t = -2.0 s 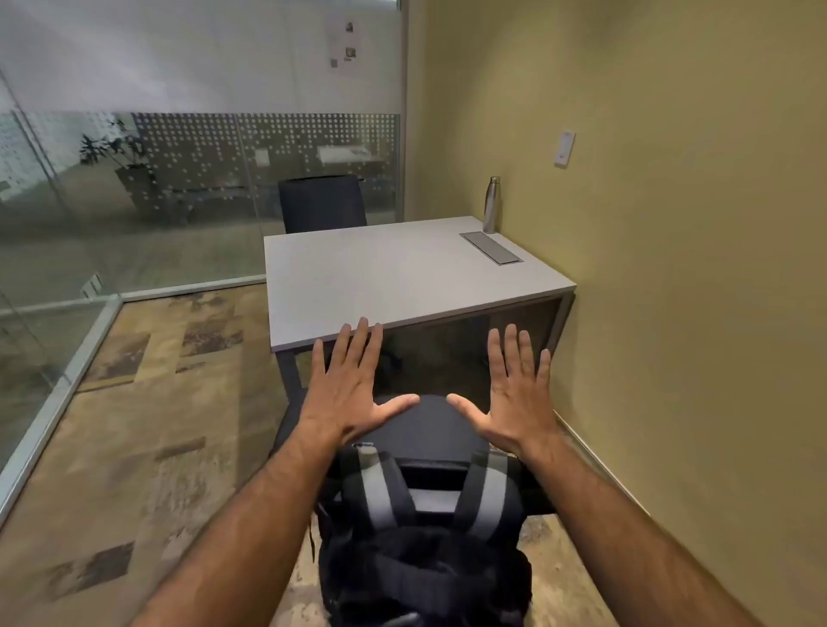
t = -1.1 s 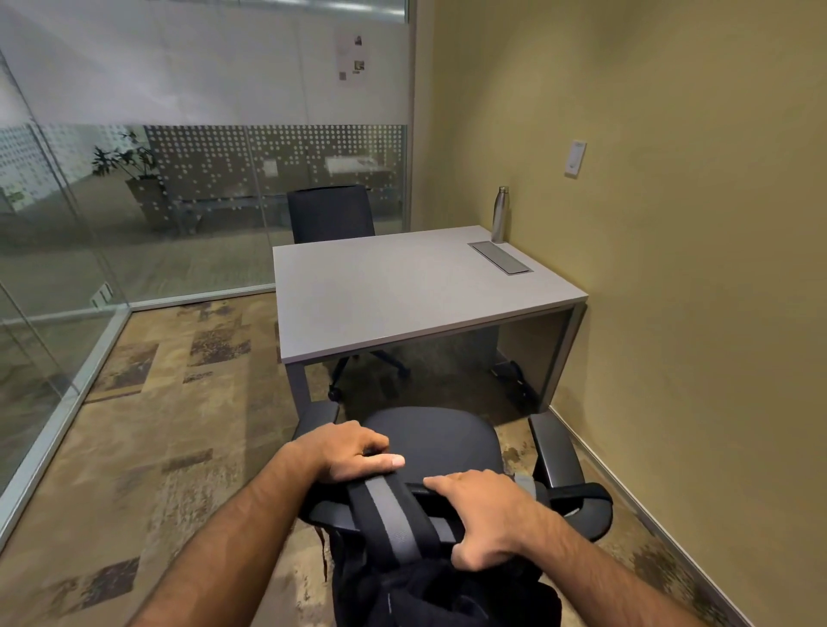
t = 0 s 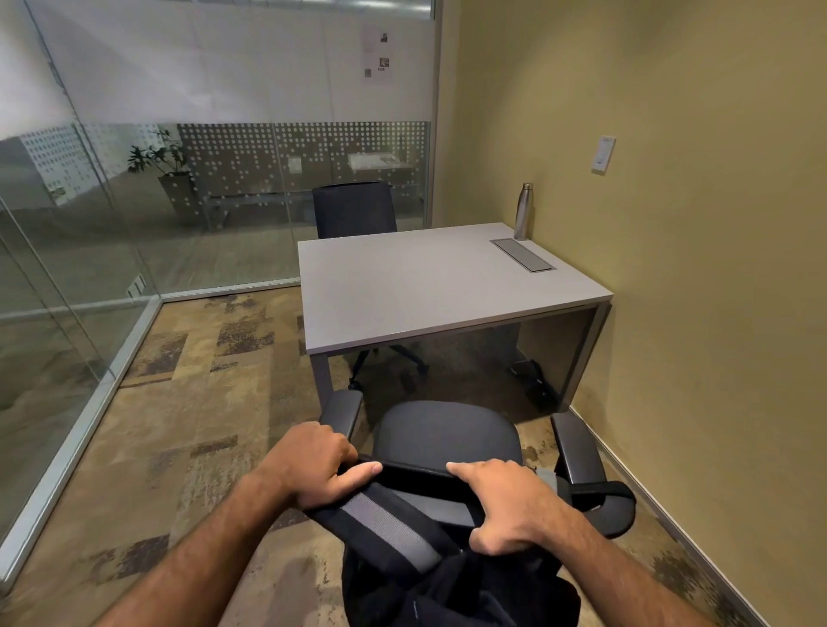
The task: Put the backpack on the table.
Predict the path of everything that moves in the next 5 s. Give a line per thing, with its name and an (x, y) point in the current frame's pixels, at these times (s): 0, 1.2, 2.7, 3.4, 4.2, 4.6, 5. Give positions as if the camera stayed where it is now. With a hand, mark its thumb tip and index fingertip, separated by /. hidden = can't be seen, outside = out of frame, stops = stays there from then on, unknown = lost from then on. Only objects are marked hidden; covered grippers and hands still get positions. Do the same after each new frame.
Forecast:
black backpack with grey-striped straps: (446, 590) (636, 612) (826, 479) (810, 421) (741, 308) (669, 252) (625, 222)
black office chair with armrests: (446, 465) (451, 448) stops
left hand: (379, 464)/(326, 476) (609, 579)/(530, 549) outside outside (718, 256)/(689, 259) (647, 205)/(638, 210) (612, 173)/(603, 173)
right hand: (477, 537)/(446, 459) (657, 515)/(665, 516) outside outside (805, 280)/(811, 257) (711, 216)/(728, 194) (659, 184)/(677, 165)

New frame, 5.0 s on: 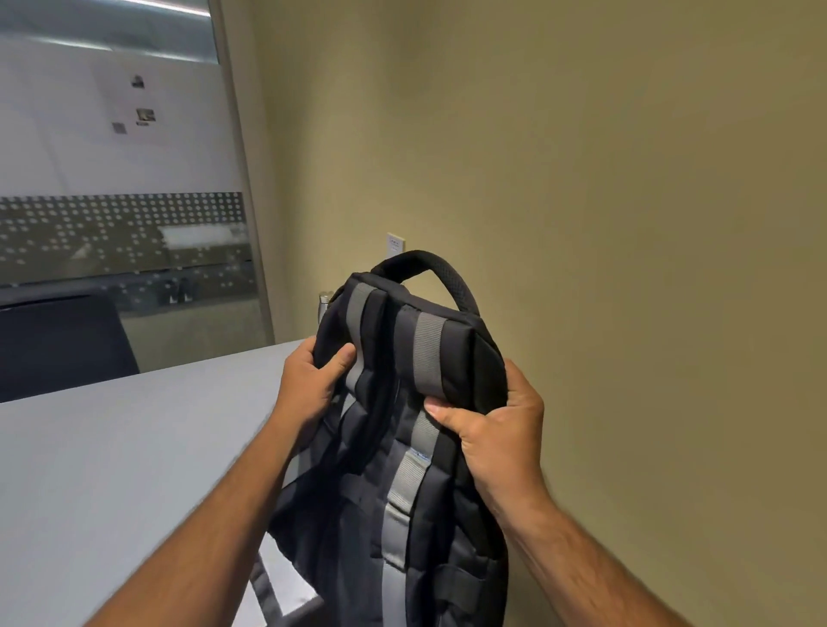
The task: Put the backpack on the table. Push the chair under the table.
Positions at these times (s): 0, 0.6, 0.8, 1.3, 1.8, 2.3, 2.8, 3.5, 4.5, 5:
black backpack with grey-striped straps: (392, 459) (362, 383) (354, 386) (360, 401) (359, 395) (356, 402) stops
left hand: (349, 343)/(343, 335) (352, 290)/(346, 285) (352, 297)/(347, 291) (351, 322)/(347, 314) (345, 318)/(332, 303) (331, 370)/(305, 331) (272, 521)/(234, 444) outside unknown
right hand: (424, 403)/(453, 362) (371, 325)/(397, 300) (359, 332)/(385, 305) (367, 349)/(400, 332) (360, 337)/(413, 305) (349, 372)/(392, 320) (335, 512)/(387, 418) outside unknown

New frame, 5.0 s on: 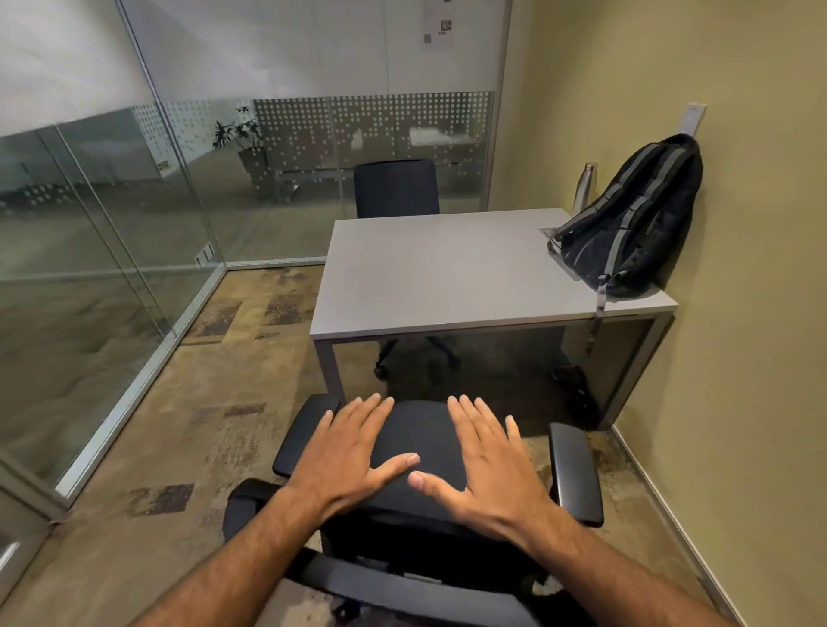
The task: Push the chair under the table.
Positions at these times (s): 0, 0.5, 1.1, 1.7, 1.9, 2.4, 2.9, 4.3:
black office chair with armrests: (420, 511) (431, 507) (441, 506) (452, 478) (457, 466) (462, 436) (457, 411) (460, 404)
left hand: (413, 455)/(389, 396) (399, 565)/(384, 492) (452, 568)/(421, 508) (493, 506)/(450, 465) (516, 476)/(468, 444) (537, 411)/(486, 394) (521, 360)/(478, 351) (513, 344)/(474, 336)
right hand: (416, 472)/(451, 396) (405, 575)/(448, 517) (470, 561)/(499, 515) (501, 499)/(530, 479) (519, 467)/(543, 448) (535, 402)/(556, 398) (522, 352)/(532, 344) (513, 338)/(524, 335)

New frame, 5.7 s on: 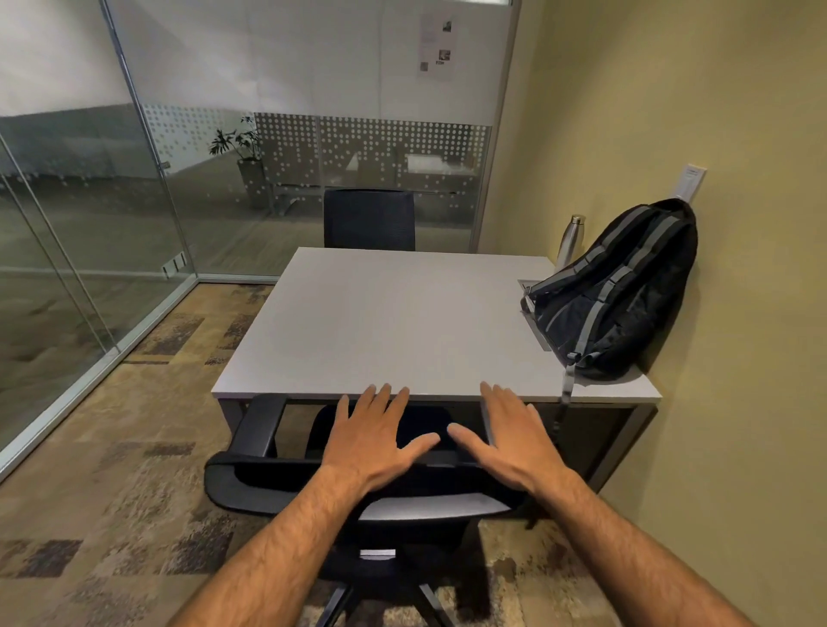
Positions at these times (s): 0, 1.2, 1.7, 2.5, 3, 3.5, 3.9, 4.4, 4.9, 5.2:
black office chair with armrests: (388, 491) (388, 491) (391, 476) (388, 487) (388, 480) (388, 480) (388, 480) (388, 480) (380, 469) (381, 474)
left hand: (439, 430)/(407, 383) (498, 418)/(470, 401) (501, 420)/(495, 423) (491, 444)/(487, 444) (484, 430)/(467, 428) (441, 381)/(413, 348) (355, 372)/(327, 339) (268, 396)/(237, 376) (261, 398)/(265, 410) (262, 417)/(265, 419)
right hand: (456, 420)/(489, 377) (503, 410)/(528, 405) (504, 418)/(499, 422) (497, 447)/(490, 448) (497, 428)/(512, 426) (449, 379)/(474, 354) (351, 371)/(380, 339) (260, 402)/(294, 373) (262, 415)/(270, 415) (264, 422)/(269, 420)

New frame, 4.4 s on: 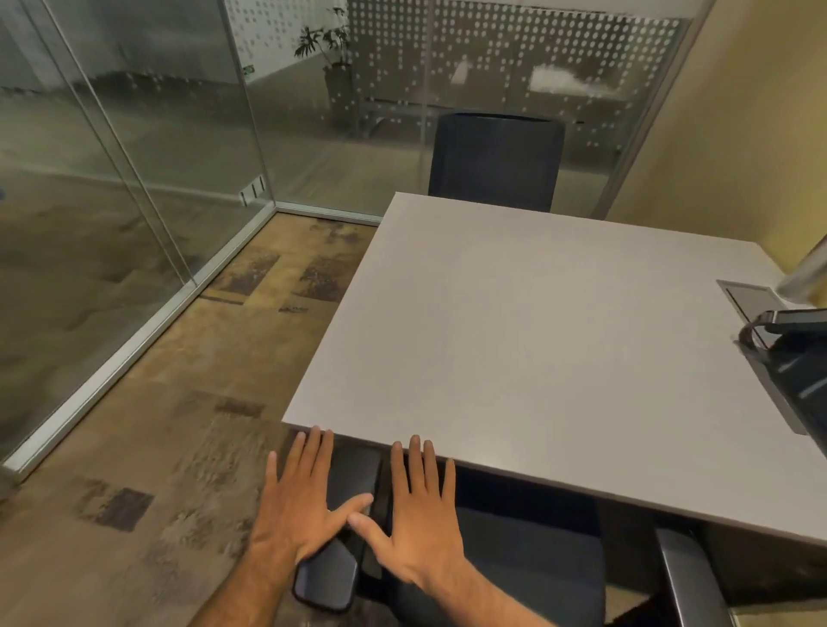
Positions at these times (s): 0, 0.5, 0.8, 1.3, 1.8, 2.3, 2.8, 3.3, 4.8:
black office chair with armrests: (510, 569) (494, 556) (495, 561) (501, 578) (497, 578) (494, 574) (494, 574) outside (508, 566)
left hand: (364, 490)/(316, 428) (349, 467)/(350, 469) (347, 483)/(350, 481) (348, 514)/(351, 509) (349, 507)/(346, 504) (407, 498)/(370, 447) (527, 589)/(456, 451) outside outside/(554, 580)
right hand: (351, 507)/(402, 441) (347, 483)/(356, 474) (349, 491)/(355, 481) (353, 520)/(358, 510) (354, 518)/(366, 509) (417, 508)/(451, 458) outside/(599, 519) outside outside/(751, 602)

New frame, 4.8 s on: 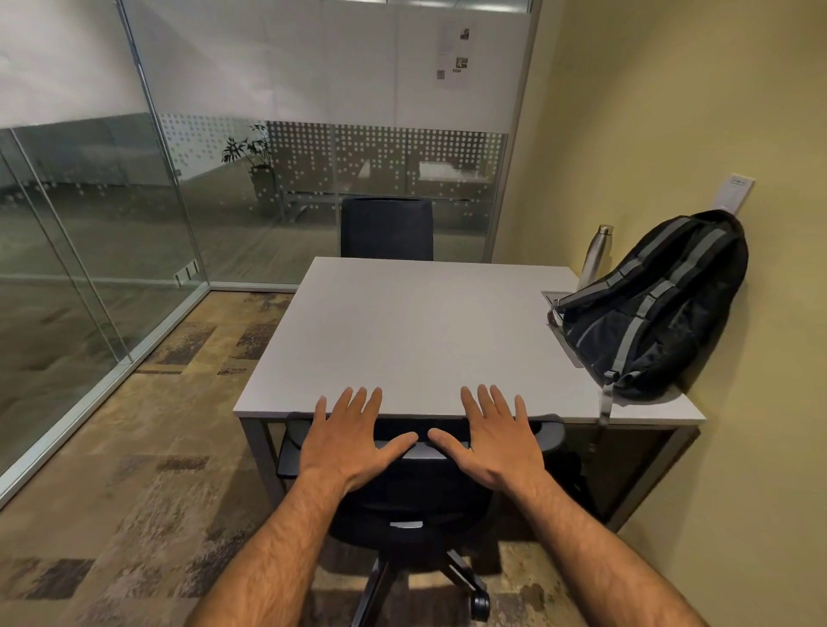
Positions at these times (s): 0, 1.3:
black office chair with armrests: (413, 491) (409, 458)
left hand: (413, 433)/(377, 384) (397, 378)/(370, 344)
right hand: (432, 429)/(466, 384) (414, 377)/(445, 346)

